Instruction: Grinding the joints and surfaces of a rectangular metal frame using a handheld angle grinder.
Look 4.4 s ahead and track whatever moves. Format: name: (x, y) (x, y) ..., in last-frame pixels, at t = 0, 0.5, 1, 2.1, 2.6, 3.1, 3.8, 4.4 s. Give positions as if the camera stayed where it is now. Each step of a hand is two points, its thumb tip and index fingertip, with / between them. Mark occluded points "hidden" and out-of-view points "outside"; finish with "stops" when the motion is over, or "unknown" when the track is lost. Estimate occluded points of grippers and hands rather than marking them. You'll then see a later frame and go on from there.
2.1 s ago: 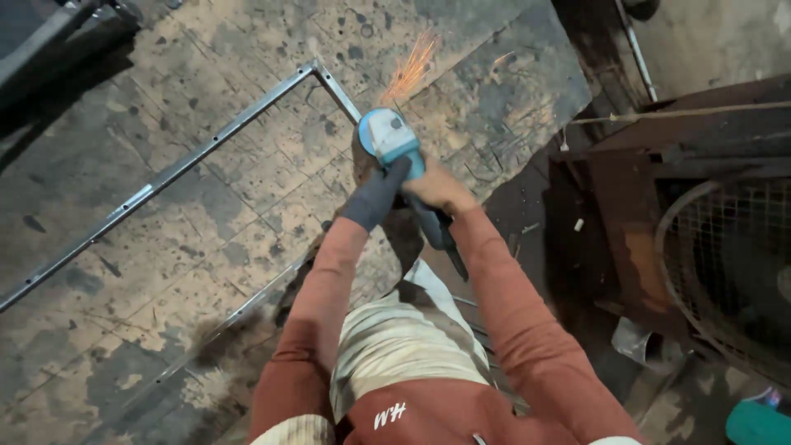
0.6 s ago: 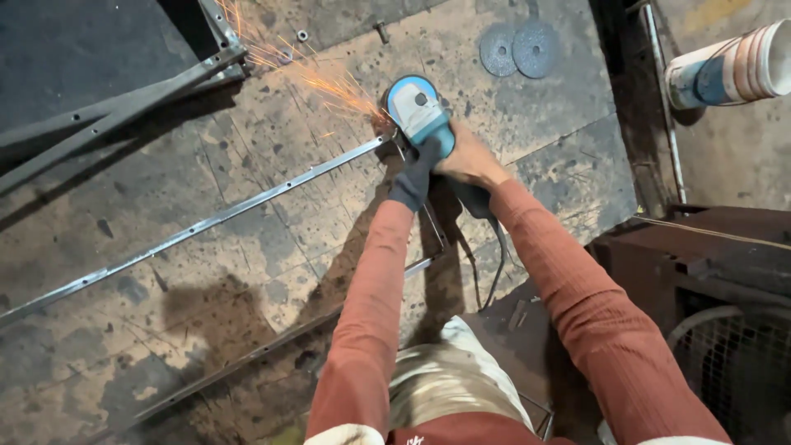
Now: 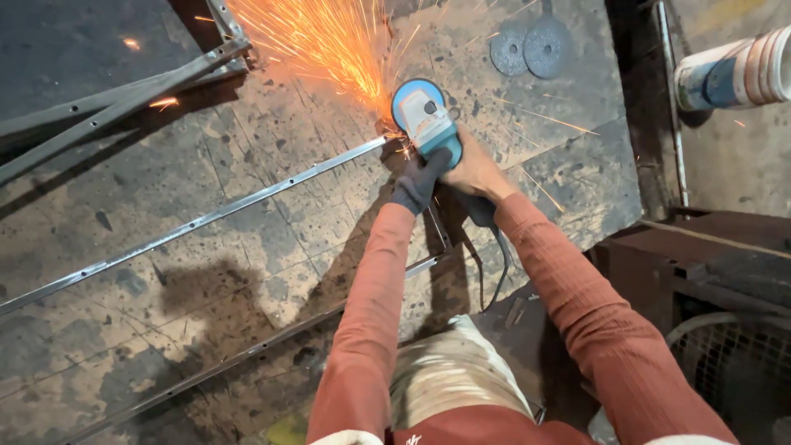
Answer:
right hand: (429, 171)/(441, 126) (436, 171)/(446, 118) (431, 171)/(444, 116) (432, 170)/(444, 110) (434, 167)/(443, 122) stops

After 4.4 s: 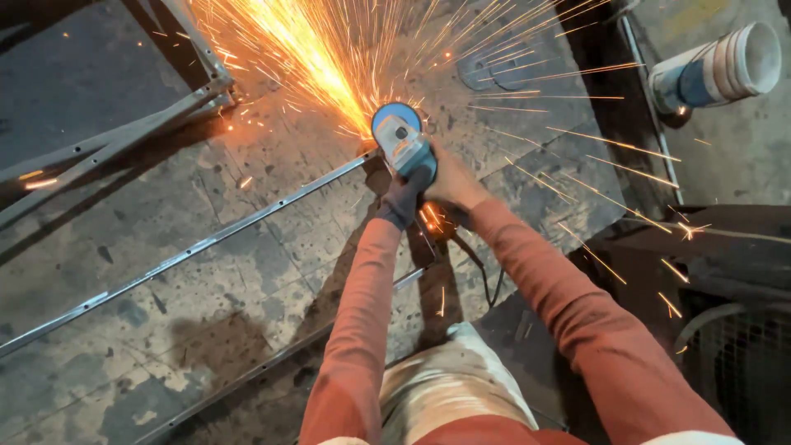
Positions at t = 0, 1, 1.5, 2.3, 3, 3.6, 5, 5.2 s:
blue and silver angle grinder: (419, 161) (418, 158) (420, 155) (438, 191) (449, 203) (432, 188) stops
left hand: (426, 169)/(425, 157) (424, 166)/(424, 161) (423, 165)/(424, 156) (444, 182)/(441, 184) (449, 193)/(442, 188) (438, 191)/(433, 188) (442, 186)/(438, 185) (438, 180)/(434, 177)
right hand: (420, 186)/(425, 140) (411, 187)/(419, 137) (415, 184)/(427, 144) (431, 209)/(424, 192) (439, 217)/(439, 187) (425, 214)/(423, 192) (424, 208)/(423, 172) (425, 204)/(418, 181)

